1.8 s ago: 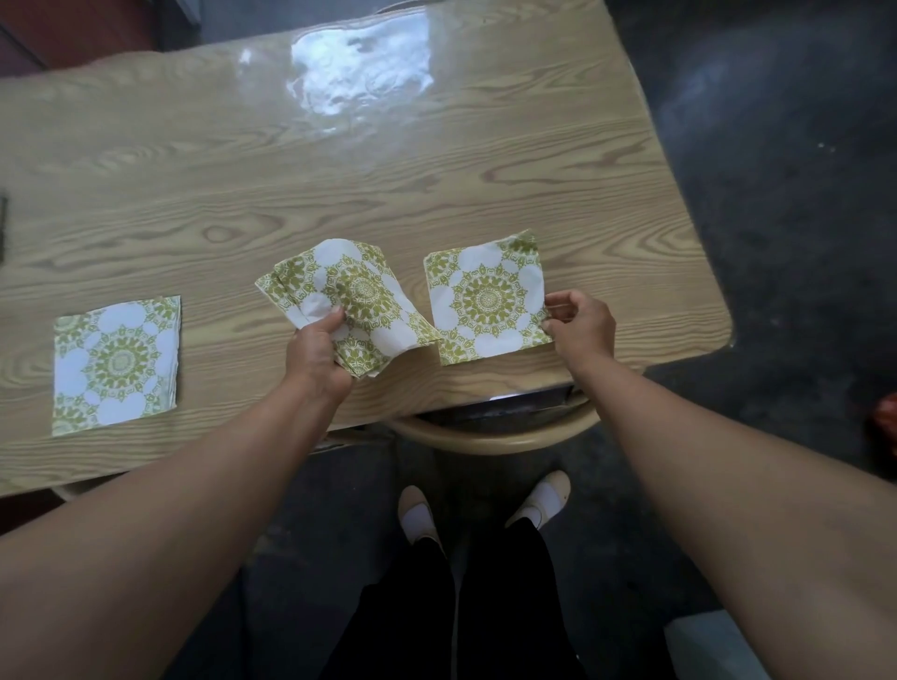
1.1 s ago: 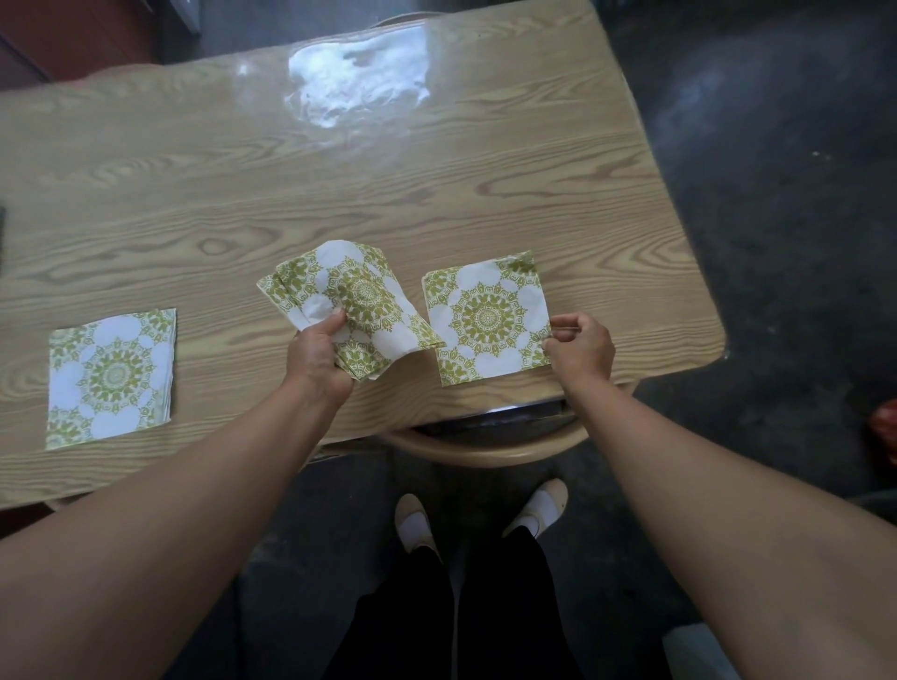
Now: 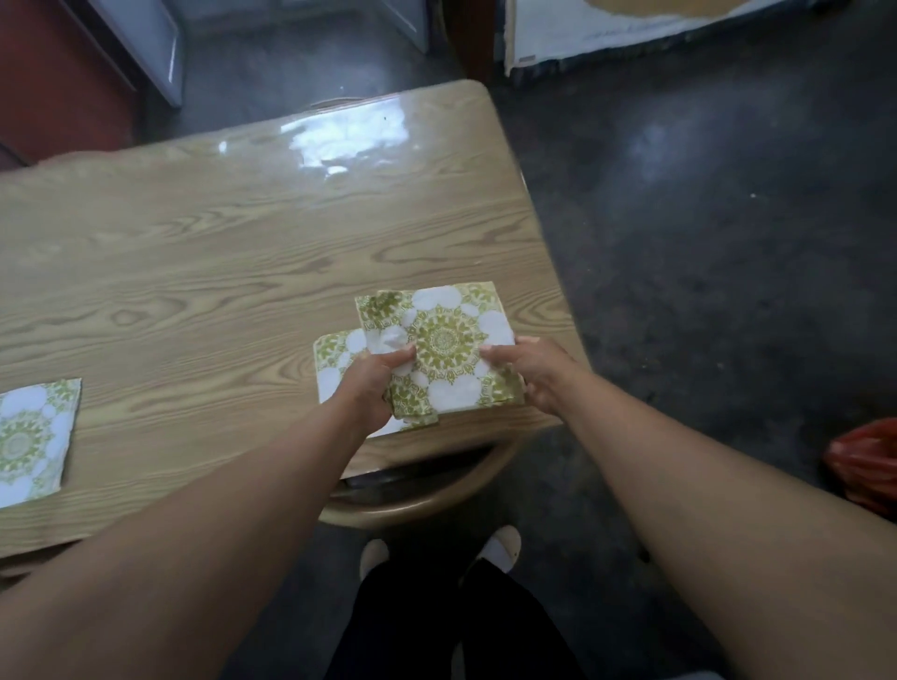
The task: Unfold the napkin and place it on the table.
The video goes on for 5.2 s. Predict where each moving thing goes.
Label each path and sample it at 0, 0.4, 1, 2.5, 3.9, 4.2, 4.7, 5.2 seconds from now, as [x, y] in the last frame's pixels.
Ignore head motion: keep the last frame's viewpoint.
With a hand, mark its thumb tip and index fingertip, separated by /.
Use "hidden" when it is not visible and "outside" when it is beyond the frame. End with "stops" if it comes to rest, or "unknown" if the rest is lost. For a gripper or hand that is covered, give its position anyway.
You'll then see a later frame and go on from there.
green and white patterned napkin: [440, 346] [478, 313] [492, 230] [375, 42] [329, 122] [358, 130] [398, 138] [414, 124]
green and white patterned napkin: hidden hidden hidden hidden [303, 121] [328, 143] [329, 151] [338, 153]
left hand: [419, 353]/[426, 351] [462, 323]/[456, 325] [485, 239]/[475, 243] [377, 54]/[367, 77] [325, 112]/[338, 134] [348, 122]/[366, 139] [414, 129]/[413, 135] [431, 109]/[429, 120]
right hand: [477, 353]/[482, 350] [512, 322]/[517, 308] [529, 230]/[525, 218] [397, 18]/[395, 3] [287, 85]/[281, 95] [305, 112]/[302, 119] [297, 132]/[293, 134] [306, 133]/[299, 138]

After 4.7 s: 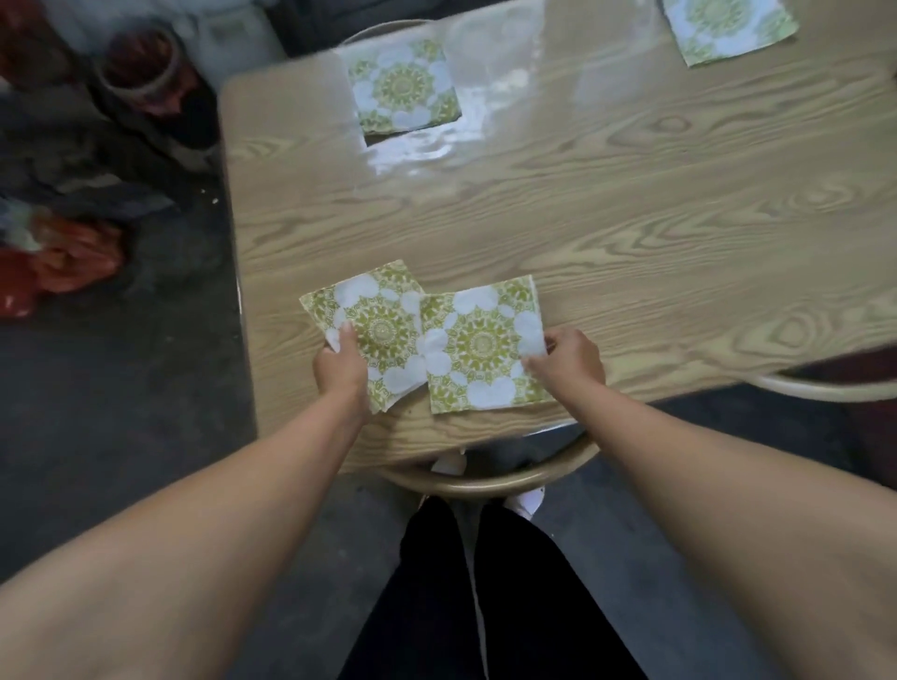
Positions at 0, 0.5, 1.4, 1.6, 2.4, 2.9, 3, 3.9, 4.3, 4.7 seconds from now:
green and white patterned napkin: [376, 332] [342, 319] [337, 309] [335, 305] [451, 282] [604, 333] [646, 338] [863, 269] outside [889, 252]
green and white patterned napkin: [482, 345] [469, 342] [459, 333] stops
left hand: [346, 324]/[357, 341] [309, 319]/[323, 331] [312, 303]/[324, 317] [306, 298]/[318, 312] [423, 274]/[448, 280] [580, 339]/[560, 338] [619, 349]/[600, 341] [829, 288]/[796, 268] [868, 253]/[823, 236] [835, 266]/[811, 269]
right hand: [523, 354]/[531, 355] [510, 351]/[521, 349] [509, 327]/[512, 326] [509, 331]/[511, 327] [561, 285]/[518, 327] [661, 341]/[673, 342] [704, 344]/[719, 342] outside outside outside

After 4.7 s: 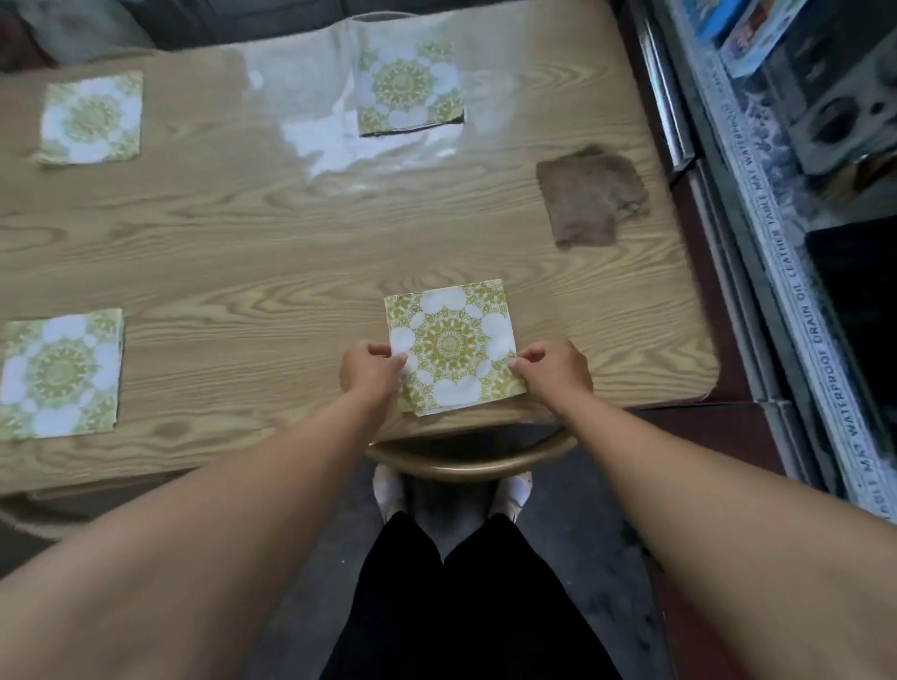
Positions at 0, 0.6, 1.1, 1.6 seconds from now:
left hand: [402, 353]/[393, 352] [385, 363]/[385, 370] [392, 365]/[389, 371] [395, 358]/[389, 360]
right hand: [508, 359]/[510, 362] [485, 360]/[500, 367] [490, 358]/[505, 364] [487, 347]/[503, 351]

